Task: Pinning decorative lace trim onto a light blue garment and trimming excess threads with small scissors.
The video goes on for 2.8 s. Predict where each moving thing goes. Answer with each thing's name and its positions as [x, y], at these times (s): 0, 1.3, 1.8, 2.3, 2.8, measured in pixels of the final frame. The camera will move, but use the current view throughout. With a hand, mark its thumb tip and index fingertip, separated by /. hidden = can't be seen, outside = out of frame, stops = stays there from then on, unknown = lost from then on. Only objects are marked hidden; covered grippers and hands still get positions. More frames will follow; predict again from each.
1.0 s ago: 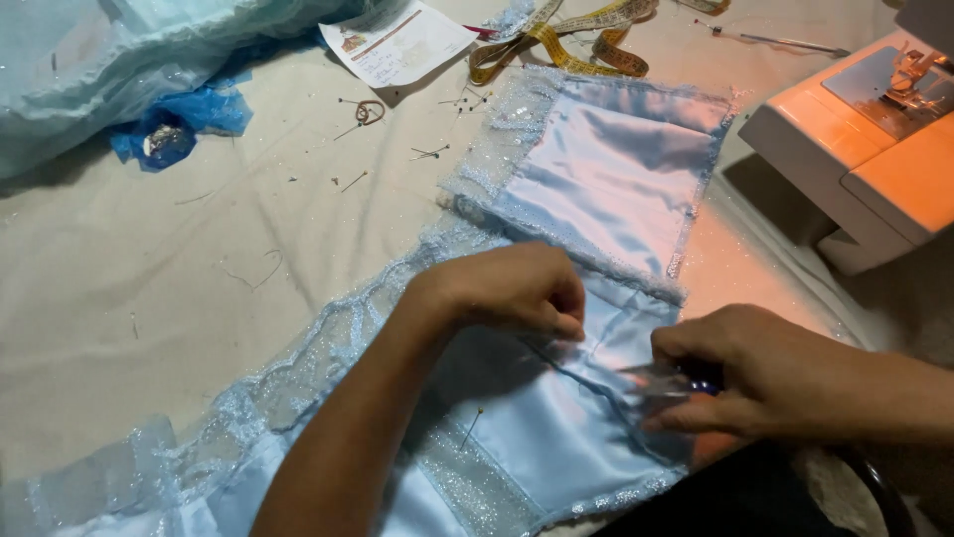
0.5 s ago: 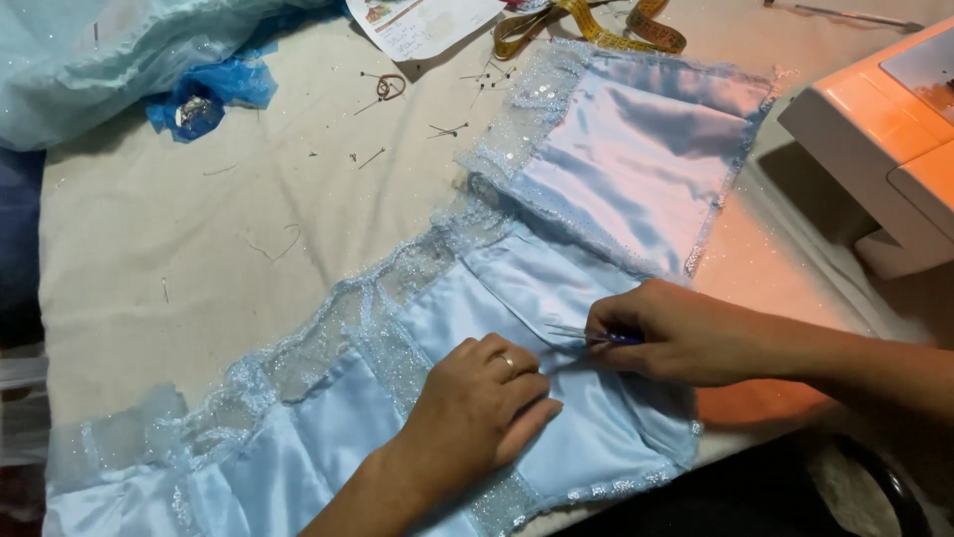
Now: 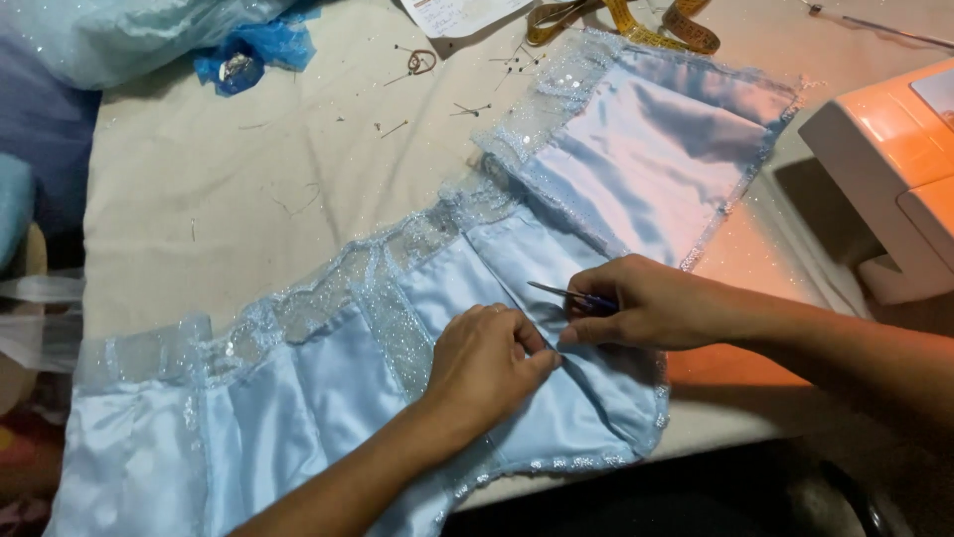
small purple thread scissors: [581, 298] [586, 324] [587, 333] [597, 308] [773, 295]
light blue satin garment with lace trim: [462, 298] [452, 322] [459, 320] [459, 325] [444, 287]
left hand: [553, 358]/[531, 361] [572, 357]/[558, 359] [557, 365]/[558, 367] [567, 351]/[566, 360] [532, 285]/[545, 266]
right hand: [566, 330]/[588, 333] [570, 365]/[597, 377] [573, 362]/[579, 338] [579, 338]/[590, 340] [659, 372]/[656, 361]

